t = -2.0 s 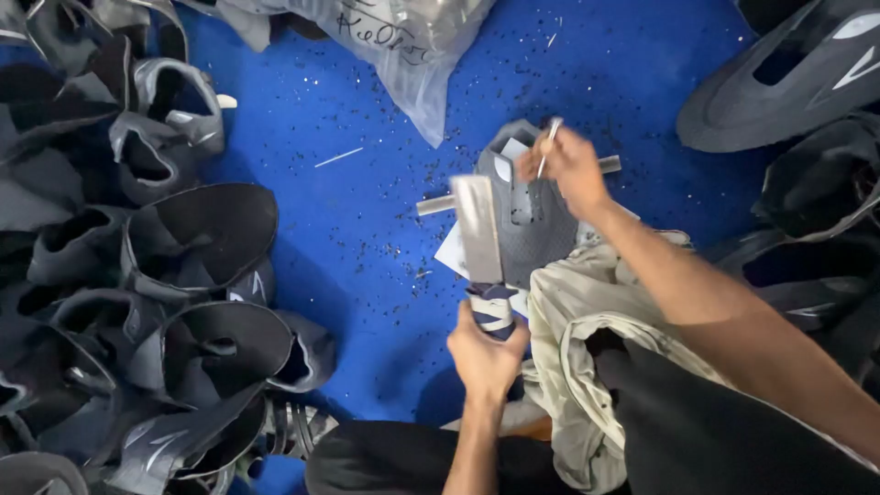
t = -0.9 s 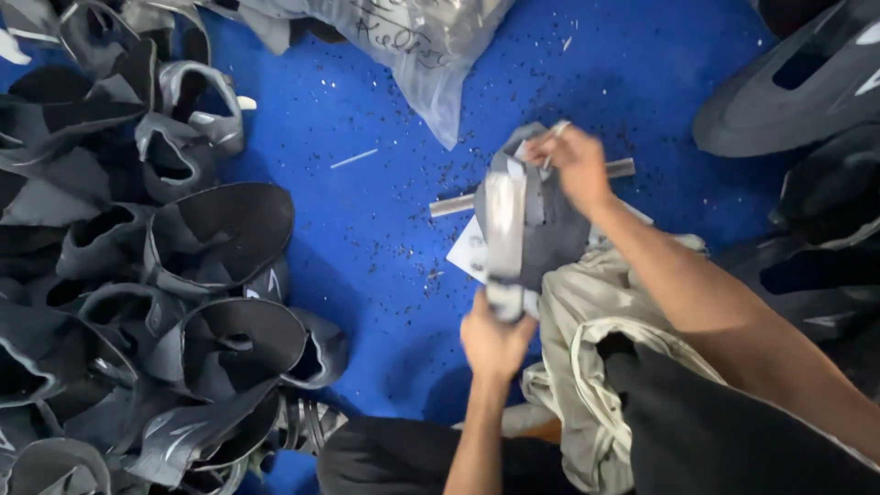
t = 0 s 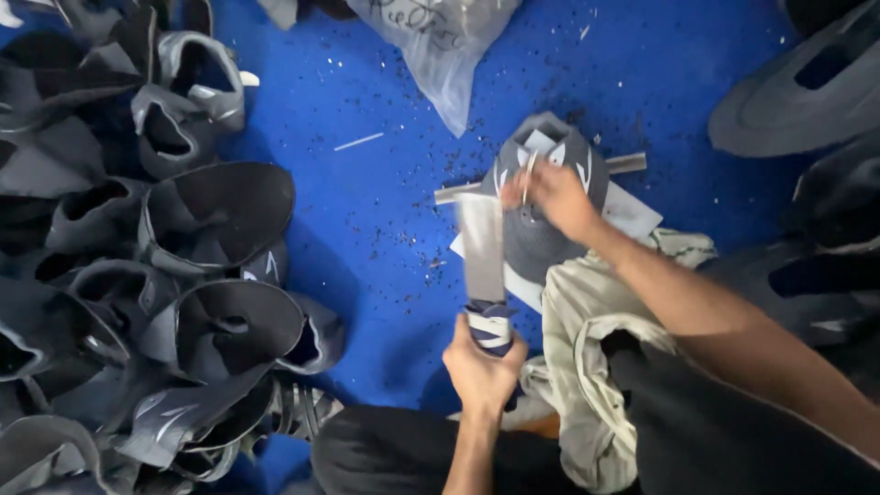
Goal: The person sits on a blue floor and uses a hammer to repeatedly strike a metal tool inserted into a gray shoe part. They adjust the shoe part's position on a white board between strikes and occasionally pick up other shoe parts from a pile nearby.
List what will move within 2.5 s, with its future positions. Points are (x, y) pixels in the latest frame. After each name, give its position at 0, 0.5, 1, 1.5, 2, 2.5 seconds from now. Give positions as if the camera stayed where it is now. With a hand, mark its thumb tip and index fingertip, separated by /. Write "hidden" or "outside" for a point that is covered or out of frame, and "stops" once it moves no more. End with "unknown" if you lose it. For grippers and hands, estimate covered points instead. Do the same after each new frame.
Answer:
flat metal bar hammer with wrapped handle: (485, 279) (498, 266) (507, 244) (434, 408) (291, 423) (464, 370)
thin metal hole punch: (528, 179) (525, 186) (526, 176) (526, 167) (527, 137) (601, 136)
left hand: (518, 326)/(492, 317) (520, 320)/(494, 310) (520, 299)/(489, 288) (509, 315)/(479, 303) (496, 327)/(451, 325) (489, 404)/(447, 391)
right hand: (524, 179)/(519, 186) (520, 192)/(513, 186) (525, 198)/(512, 182) (521, 173)/(511, 168) (520, 136)/(518, 142) (598, 136)/(583, 136)

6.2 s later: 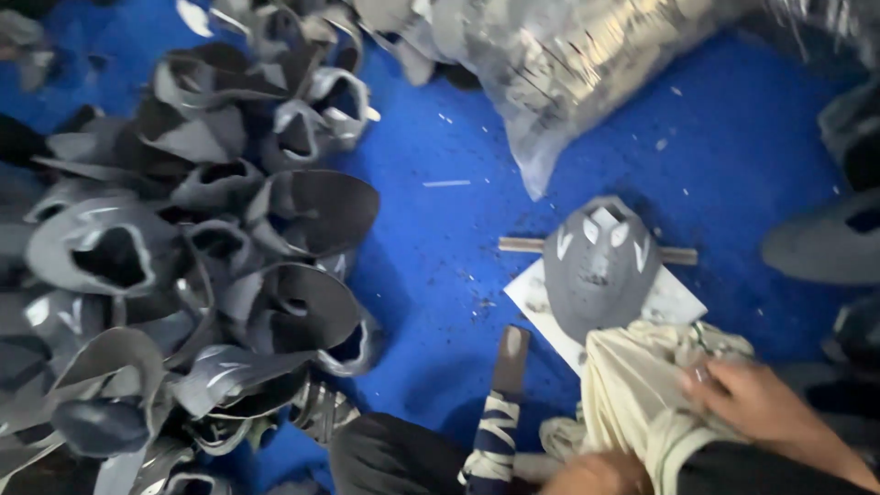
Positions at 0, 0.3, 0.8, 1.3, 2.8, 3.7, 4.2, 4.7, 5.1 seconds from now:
flat metal bar hammer with wrapped handle: (500, 410) (500, 410) (500, 410) (496, 407) (540, 389) (540, 389) (540, 389) (532, 388) (570, 375)
thin metal hole punch: (701, 375) (694, 260) (704, 229) (855, 230) hidden hidden hidden (613, 257) (606, 259)
gray shoe upper with white marks: (600, 268) (600, 268) (532, 172) hidden hidden hidden hidden hidden hidden
gray shoe upper with white marks: (828, 241) (828, 241) (828, 241) outside (612, 279) (601, 262) stops
gray shoe upper with white marks: hidden hidden hidden hidden (869, 168) outside stops
left hand: (621, 494)/(624, 477) (573, 344)/(550, 312) (474, 208)/(464, 199) (500, 472)/(482, 405) (542, 306)/(550, 283) (537, 308)/(567, 284) (579, 371)/(586, 326) (520, 455)/(480, 404) (547, 455)/(513, 400)
right hand: (683, 381)/(689, 384) (676, 264)/(682, 247) (690, 227)/(690, 229) (840, 236)/(868, 229) (839, 219)/outside (654, 298)/(625, 251) (640, 326)/(620, 292) (605, 254)/(603, 257) (600, 259)/(598, 259)

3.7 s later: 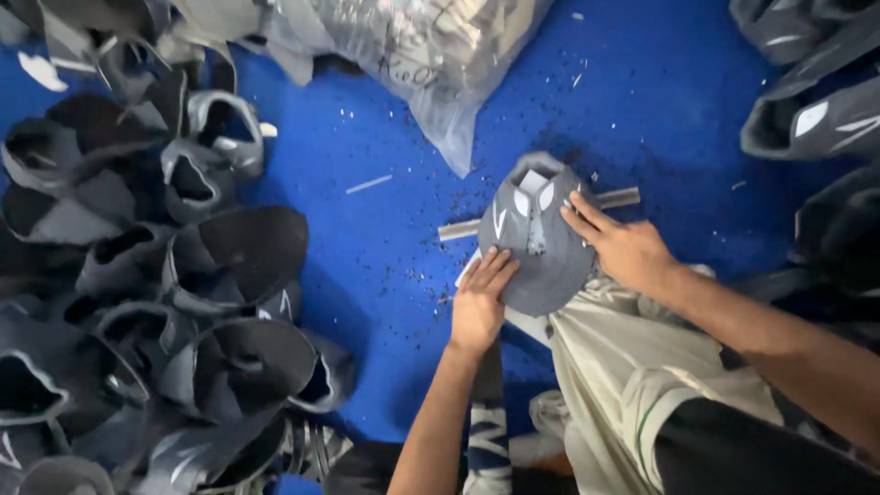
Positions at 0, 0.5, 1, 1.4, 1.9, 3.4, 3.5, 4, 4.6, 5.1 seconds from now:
flat metal bar hammer with wrapped handle: (488, 419) (488, 419) (493, 397) (505, 408) (528, 333) (461, 454) (523, 308) (418, 423) (474, 293) (517, 294)
thin metal hole punch: hidden hidden (554, 220) (549, 222) (553, 248) (546, 211) (545, 226) (550, 186) (553, 171) (562, 170)
left hand: (492, 293)/(515, 262) (551, 345)/(545, 299) (514, 442)/(464, 401) (532, 450)/(488, 400) (549, 353)/(520, 335) (526, 366)/(495, 360) (546, 338)/(512, 315) (518, 382)/(462, 376) (520, 351)/(487, 346) (539, 344)/(512, 330)
right hand: (607, 249)/(566, 210) (599, 282)/(571, 252) (546, 219)/(545, 222) (544, 223)/(541, 225) (552, 252)/(536, 247) (543, 213)/(532, 213) (546, 229)/(541, 232) (545, 182)/(540, 191) (546, 159)/(543, 169) (558, 159)/(553, 171)

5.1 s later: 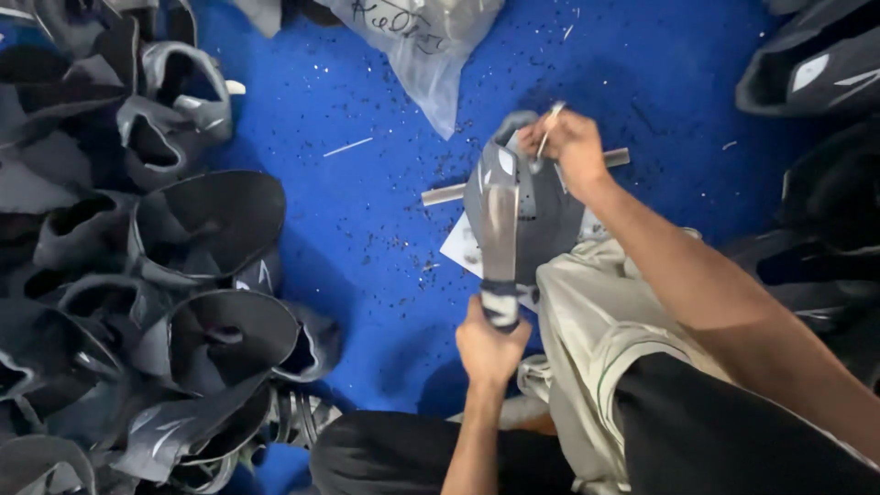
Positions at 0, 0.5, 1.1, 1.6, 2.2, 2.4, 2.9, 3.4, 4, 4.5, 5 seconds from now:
flat metal bar hammer with wrapped handle: (499, 261) (398, 338) (451, 283) (493, 251) (492, 239) (464, 256) (471, 253) (478, 235) (478, 363) stops
thin metal hole punch: (549, 131) (507, 179) (515, 157) (515, 151) (514, 144) (514, 142) (510, 152) (499, 156) (726, 187) hidden hidden
gray shoe upper with white marks: (529, 203) (529, 203) (529, 203) (529, 203) (529, 203) (529, 203) (529, 203) (529, 203) (529, 203) (133, 135) hidden
gray shoe upper with white marks: (811, 66) (811, 66) (811, 66) (811, 66) (811, 66) (811, 66) (811, 66) (811, 66) (811, 66) (856, 27) (486, 250)
left hand: (523, 311)/(496, 297) (488, 377)/(446, 374) (493, 330)/(466, 327) (507, 313)/(474, 294) (503, 294)/(475, 286) (500, 309)/(473, 302) (505, 300)/(475, 283) (500, 263)/(462, 243) (461, 272)/(434, 258) (367, 231)/(369, 237) (451, 262)/(446, 251)
right hand: (545, 119)/(539, 132) (500, 182)/(493, 184) (510, 151)/(504, 160) (505, 208)/(488, 197) (505, 196)/(482, 183) (505, 136)/(499, 145) (502, 152)/(496, 156) (501, 163)/(491, 161) (714, 157)/(716, 148) (761, 92)/(807, 81) (544, 278)/(539, 256)

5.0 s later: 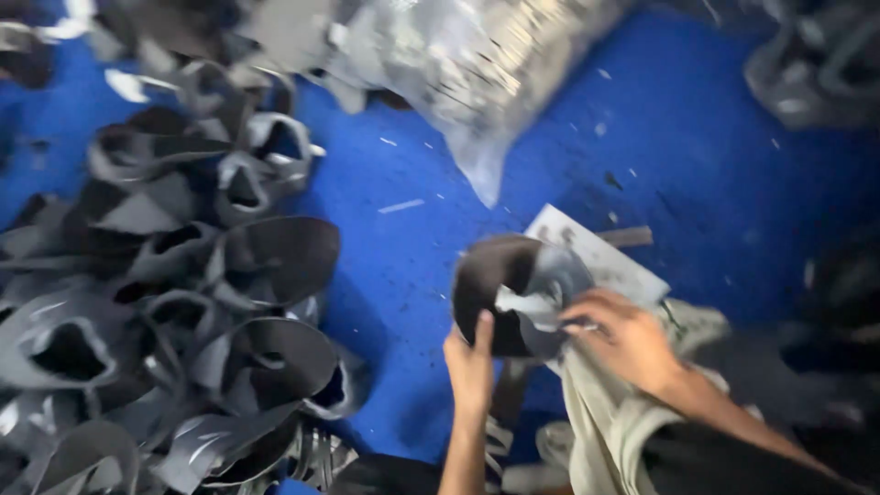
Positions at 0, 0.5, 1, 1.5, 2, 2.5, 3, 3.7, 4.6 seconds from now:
flat metal bar hammer with wrapped handle: (503, 419) (503, 419) (503, 419) (504, 415) (505, 411) (473, 342) (502, 336) (504, 320) (373, 391)
thin metal hole punch: hidden hidden hidden hidden (568, 252) (562, 260) (569, 228) (582, 219) (564, 221)
gray shoe upper with white marks: (520, 296) (526, 299) (550, 236) (555, 257) stops
left hand: (485, 313)/(481, 303) (483, 307)/(495, 275) (516, 276)/(534, 246) (557, 367)/(557, 321) (513, 461)/(478, 417) (535, 403)/(482, 356) (530, 388)/(507, 382) (531, 375)/(507, 362) (526, 355)/(481, 339)
right hand: (569, 335)/(566, 315) (558, 293)/(578, 280) (610, 242)/(571, 209) (610, 330)/(578, 299) (562, 252)/(557, 255) (562, 262)/(548, 264) (562, 226)/(552, 234) (578, 214)/(569, 221) (559, 222)/(551, 224)

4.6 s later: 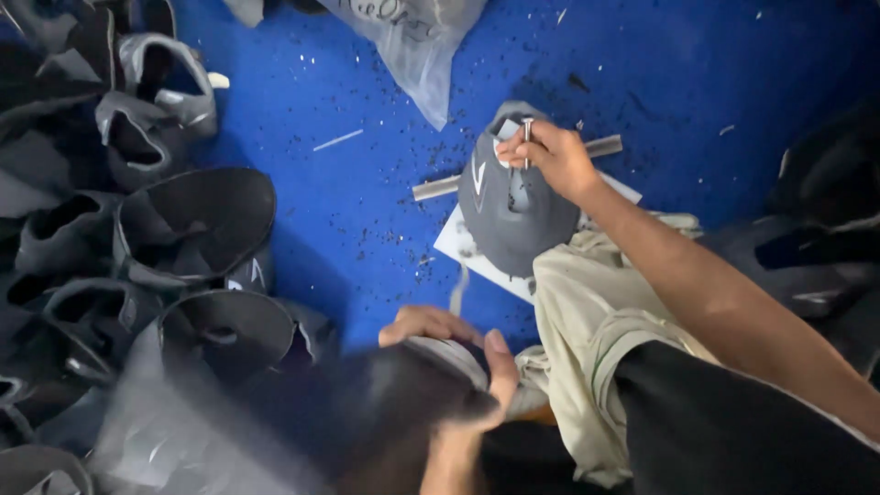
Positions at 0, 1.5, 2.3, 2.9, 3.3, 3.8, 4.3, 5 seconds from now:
flat metal bar hammer with wrapped handle: (316, 412) (423, 321) (423, 287) (393, 290) (475, 250) (481, 239) (445, 290) (482, 335)
thin metal hole punch: (527, 143) (497, 176) (497, 156) (500, 150) (502, 149) (498, 152) (495, 147) (581, 114)
gray shoe upper with white marks: (517, 193) (517, 193) (517, 193) (517, 193) (517, 193) (517, 193) (517, 193) (512, 144)
left hand: (499, 322)/(445, 310) (485, 362)/(456, 358) (488, 340)/(445, 330) (484, 319)/(444, 319) (501, 298)/(474, 292) (501, 296)/(473, 286) (486, 268)/(461, 263) (486, 136)/(459, 128)
right hand: (521, 145)/(513, 147) (491, 177)/(483, 179) (492, 156)/(488, 164) (492, 150)/(485, 155) (497, 147)/(492, 155) (503, 162)/(483, 158) (495, 154)/(483, 152) (562, 113)/(562, 130)

